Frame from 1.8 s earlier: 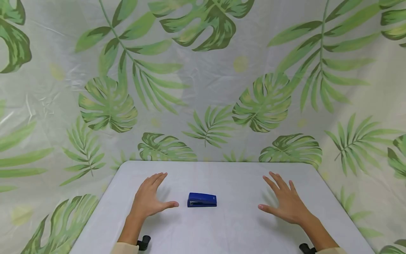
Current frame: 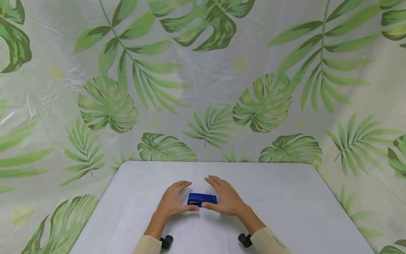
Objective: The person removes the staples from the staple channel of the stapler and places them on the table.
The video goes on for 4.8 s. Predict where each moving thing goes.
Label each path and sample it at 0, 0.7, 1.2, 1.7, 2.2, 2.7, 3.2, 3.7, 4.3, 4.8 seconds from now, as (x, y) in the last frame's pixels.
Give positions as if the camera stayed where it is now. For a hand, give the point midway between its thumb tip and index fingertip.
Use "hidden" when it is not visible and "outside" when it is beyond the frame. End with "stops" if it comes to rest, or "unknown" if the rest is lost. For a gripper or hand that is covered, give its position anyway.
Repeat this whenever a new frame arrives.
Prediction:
blue stapler: (202, 200) (199, 200) (198, 199) (199, 200) (203, 202) (207, 202) (208, 202) stops
right hand: (207, 190) (199, 196) (197, 196) (198, 195) (205, 188) (215, 186) (225, 187) (234, 192) (238, 197) (240, 191)

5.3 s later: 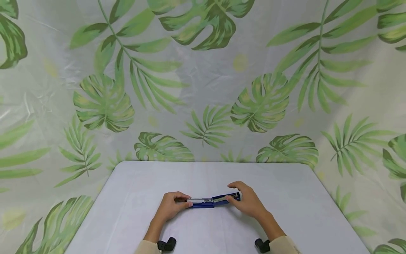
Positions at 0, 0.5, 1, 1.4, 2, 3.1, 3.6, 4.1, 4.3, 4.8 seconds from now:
blue stapler: (209, 202) (207, 203) (205, 204) (205, 204) (204, 205) (199, 205) (199, 205) (199, 206) (199, 205) (203, 205)
right hand: (229, 191) (216, 196) (210, 202) (210, 202) (211, 202) (204, 199) (204, 199) (203, 199) (203, 199) (206, 197)

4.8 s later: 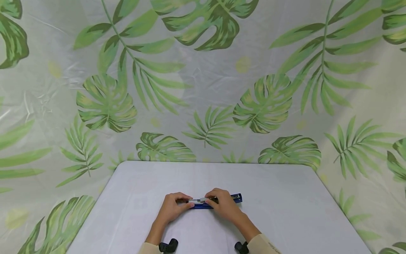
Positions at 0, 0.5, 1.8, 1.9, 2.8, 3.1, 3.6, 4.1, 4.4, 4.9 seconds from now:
blue stapler: (204, 206) (209, 204) stops
silver strip of staples: (204, 199) (215, 195) (251, 191) (253, 192) (256, 199) (254, 202) stops
right hand: (208, 198) (219, 195) (254, 190) (256, 190) (259, 198) stops

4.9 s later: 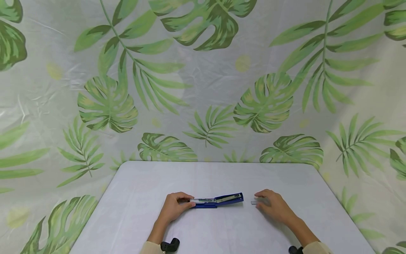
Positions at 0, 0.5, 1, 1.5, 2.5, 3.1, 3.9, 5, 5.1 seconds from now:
blue stapler: (213, 202) (212, 203) (212, 203) (209, 204) (200, 206) (199, 206) (199, 206) (209, 204) (210, 204)
silver strip of staples: (196, 201) (196, 201) (196, 201) (196, 201) (196, 201) (195, 201) (194, 200) (207, 194) (209, 193)
right hand: (257, 198) (248, 188) (225, 185) (208, 190) (202, 202) (200, 200) (198, 199) (212, 192) (214, 192)

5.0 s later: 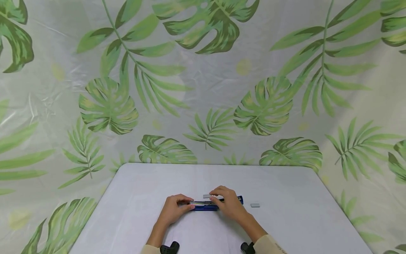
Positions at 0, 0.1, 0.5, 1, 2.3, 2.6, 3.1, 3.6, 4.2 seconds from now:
silver strip of staples: (207, 196) (209, 195) (219, 192) (227, 190) (259, 190) (263, 194) (265, 202) stops
right hand: (212, 195) (214, 194) (224, 192) (233, 189) (264, 190) (268, 193) (269, 200) (270, 202) (270, 204)

